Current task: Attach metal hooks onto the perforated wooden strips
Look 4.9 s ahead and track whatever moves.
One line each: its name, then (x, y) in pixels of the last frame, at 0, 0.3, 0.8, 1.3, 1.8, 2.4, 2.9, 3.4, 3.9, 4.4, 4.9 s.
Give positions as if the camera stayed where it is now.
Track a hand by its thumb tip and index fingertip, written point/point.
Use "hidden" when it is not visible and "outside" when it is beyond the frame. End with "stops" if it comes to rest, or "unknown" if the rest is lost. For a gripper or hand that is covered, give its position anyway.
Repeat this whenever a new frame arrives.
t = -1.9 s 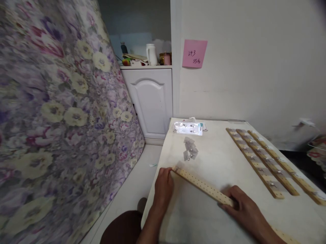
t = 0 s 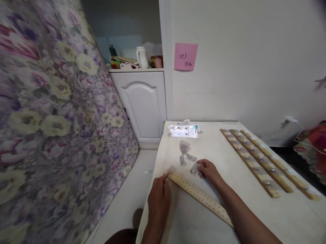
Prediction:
metal hook with clear pad: (195, 168) (194, 170) (182, 176) (180, 177) stops
left hand: (166, 183)/(168, 176) (169, 190)/(173, 184) (174, 198)/(177, 184) stops
right hand: (199, 167)/(198, 163) (197, 170)/(199, 171) (183, 175)/(186, 178) (183, 176)/(186, 178) (182, 177)/(186, 178) (185, 177)/(182, 174) (182, 179)/(181, 175) stops

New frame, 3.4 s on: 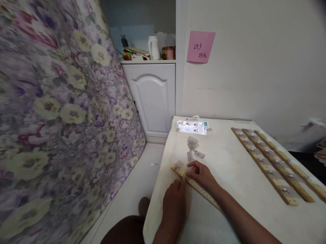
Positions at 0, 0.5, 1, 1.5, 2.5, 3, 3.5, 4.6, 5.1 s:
metal hook with clear pad: (191, 156) (191, 156) (191, 156) (191, 156) (191, 156) (191, 156) (191, 156) (195, 161) (198, 177)
right hand: (188, 174)/(188, 168) (188, 173)/(188, 168) (188, 173)/(187, 168) (188, 173)/(187, 168) (188, 174)/(188, 168) (204, 186)/(204, 181) (211, 201)/(211, 197) (200, 164)/(202, 168) (198, 185)/(201, 187)

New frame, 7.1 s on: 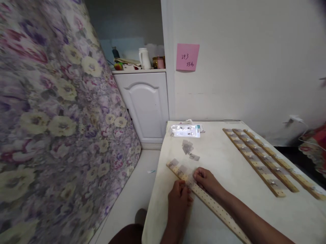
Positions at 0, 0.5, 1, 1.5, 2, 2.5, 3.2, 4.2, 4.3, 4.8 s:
left hand: (186, 186)/(187, 184) (185, 190)/(188, 184) (182, 196)/(185, 184) (183, 197)/(186, 183) (183, 197)/(187, 183) (184, 197)/(187, 183) (183, 196)/(187, 183) (183, 195)/(187, 182) stops
right hand: (193, 175)/(197, 179) (192, 175)/(194, 177) (193, 176)/(194, 177) (193, 175)/(195, 177) (194, 175)/(196, 176) (194, 176)/(196, 176) (194, 175)/(196, 176) (192, 177)/(194, 176) (192, 176)/(194, 175) (214, 198)/(214, 195)

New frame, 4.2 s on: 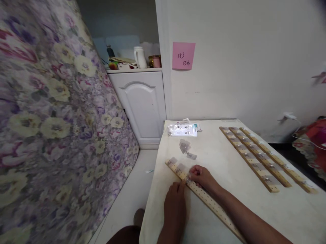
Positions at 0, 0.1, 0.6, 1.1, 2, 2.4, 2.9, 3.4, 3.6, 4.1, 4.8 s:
right hand: (189, 176)/(192, 174) (189, 175)/(191, 173) (210, 195)/(210, 193) (192, 177)/(190, 170) (190, 178)/(190, 172) (192, 175)/(190, 171) (221, 215)/(219, 205) (219, 214)/(219, 207) (220, 214)/(219, 208) (208, 196)/(200, 186) (196, 187)/(186, 183)

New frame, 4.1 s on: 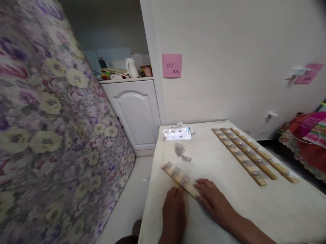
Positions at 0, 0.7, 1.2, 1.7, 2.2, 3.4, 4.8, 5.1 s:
perforated wooden strip: (196, 194) (196, 194) (196, 193) (195, 193) (198, 196) (187, 186) (183, 180) (183, 183)
metal hook with clear pad: (176, 171) (176, 171) (176, 171) (176, 171) (176, 172) (168, 160) stops
metal hook with clear pad: (184, 180) (184, 179) (184, 179) (184, 180) (185, 181) (174, 168) stops
metal hook with clear pad: (186, 159) (186, 159) (186, 159) (186, 159) (186, 159) (186, 159) (185, 163) (181, 170)
left hand: (180, 199)/(183, 189) (179, 199)/(183, 189) (180, 199)/(183, 189) (179, 199)/(183, 191) (178, 200)/(181, 188) (177, 198)/(180, 192) (177, 177)/(181, 180) (172, 182)/(175, 184)
right hand: (203, 197)/(195, 188) (191, 190)/(182, 186) (193, 193)/(182, 185) (193, 194)/(183, 186) (211, 211)/(207, 200) (196, 199)/(195, 193) (189, 160)/(187, 158) (185, 170)/(182, 168)

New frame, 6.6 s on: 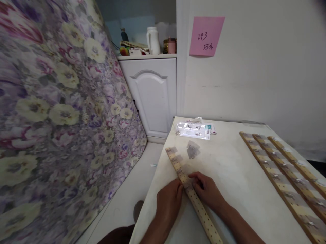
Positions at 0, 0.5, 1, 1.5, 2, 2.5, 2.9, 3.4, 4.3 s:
perforated wooden strip: (192, 194) (192, 194) (192, 194) (192, 193) (192, 195) (190, 193) (189, 191) (194, 202) (197, 204)
metal hook with clear pad: hidden hidden hidden (192, 153) (192, 153) (192, 153) (192, 152) (205, 176) (216, 180)
left hand: (181, 186)/(183, 189) (181, 185)/(185, 186) (182, 185)/(186, 184) (183, 184)/(187, 184) (182, 186)/(185, 186) (180, 189)/(183, 192) (179, 190)/(183, 192) (194, 205)/(199, 210) (202, 213)/(205, 219)
right hand: (196, 184)/(189, 178) (195, 183)/(190, 178) (193, 182)/(190, 179) (193, 182)/(190, 180) (193, 182)/(189, 176) (199, 163)/(198, 163) (194, 157)/(195, 161) (210, 179)/(211, 181) (224, 182)/(226, 186)

